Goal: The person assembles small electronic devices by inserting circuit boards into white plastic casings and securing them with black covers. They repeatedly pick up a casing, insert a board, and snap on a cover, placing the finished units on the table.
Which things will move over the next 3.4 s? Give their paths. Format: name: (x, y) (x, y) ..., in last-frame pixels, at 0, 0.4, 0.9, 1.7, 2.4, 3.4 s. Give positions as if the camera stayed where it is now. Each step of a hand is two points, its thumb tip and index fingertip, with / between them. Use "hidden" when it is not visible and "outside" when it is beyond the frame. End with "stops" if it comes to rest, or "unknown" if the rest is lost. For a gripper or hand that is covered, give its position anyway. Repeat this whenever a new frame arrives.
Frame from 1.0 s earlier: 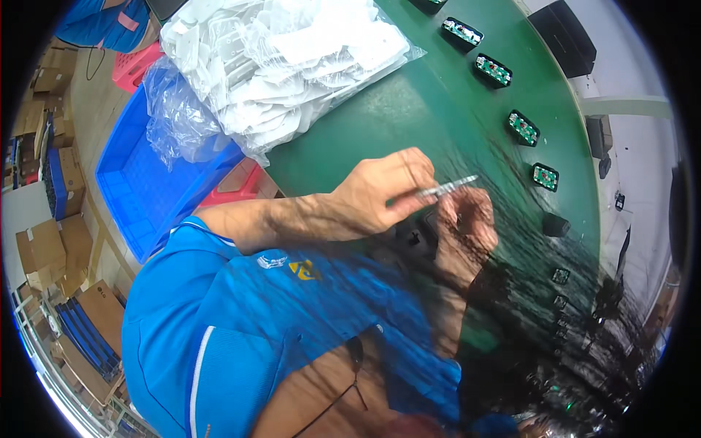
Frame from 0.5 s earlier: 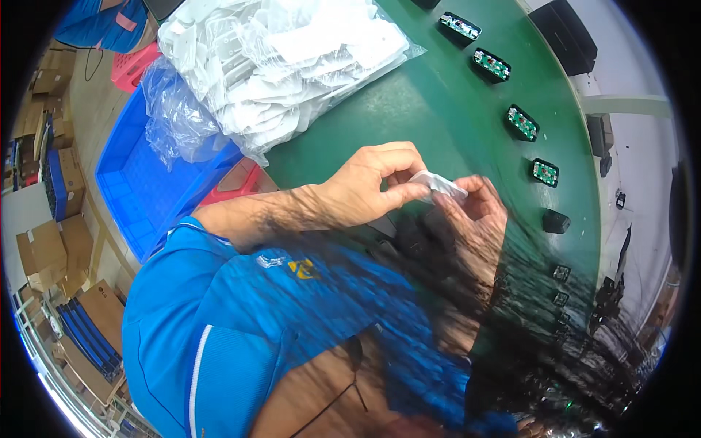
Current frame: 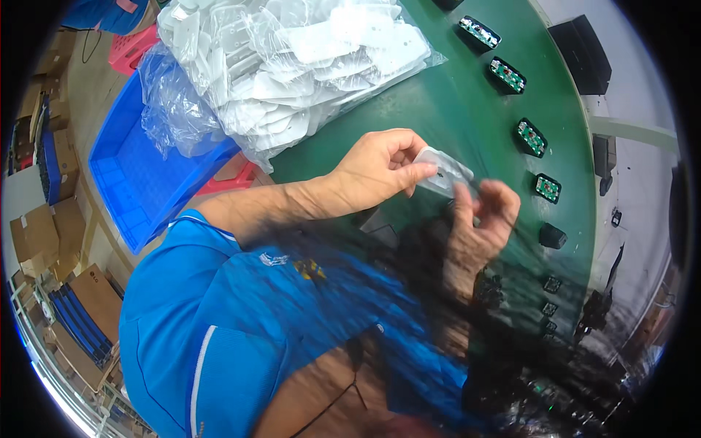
translucent white plastic plate: (444, 173) (448, 174) (444, 190) (422, 154) (434, 135) (445, 157)
black plastic casing: (447, 3) (447, 3) outside outside (492, 188) (491, 175)
left hand: (430, 172)/(427, 169) (431, 182)/(429, 178) (432, 192)/(433, 186) (411, 138)/(425, 128) (412, 159)/(429, 126) (423, 165)/(463, 125)
right hand: (455, 186)/(473, 185) (438, 188)/(447, 188) (438, 198)/(455, 189) outside (480, 197)/(495, 173) (486, 182)/(495, 165)

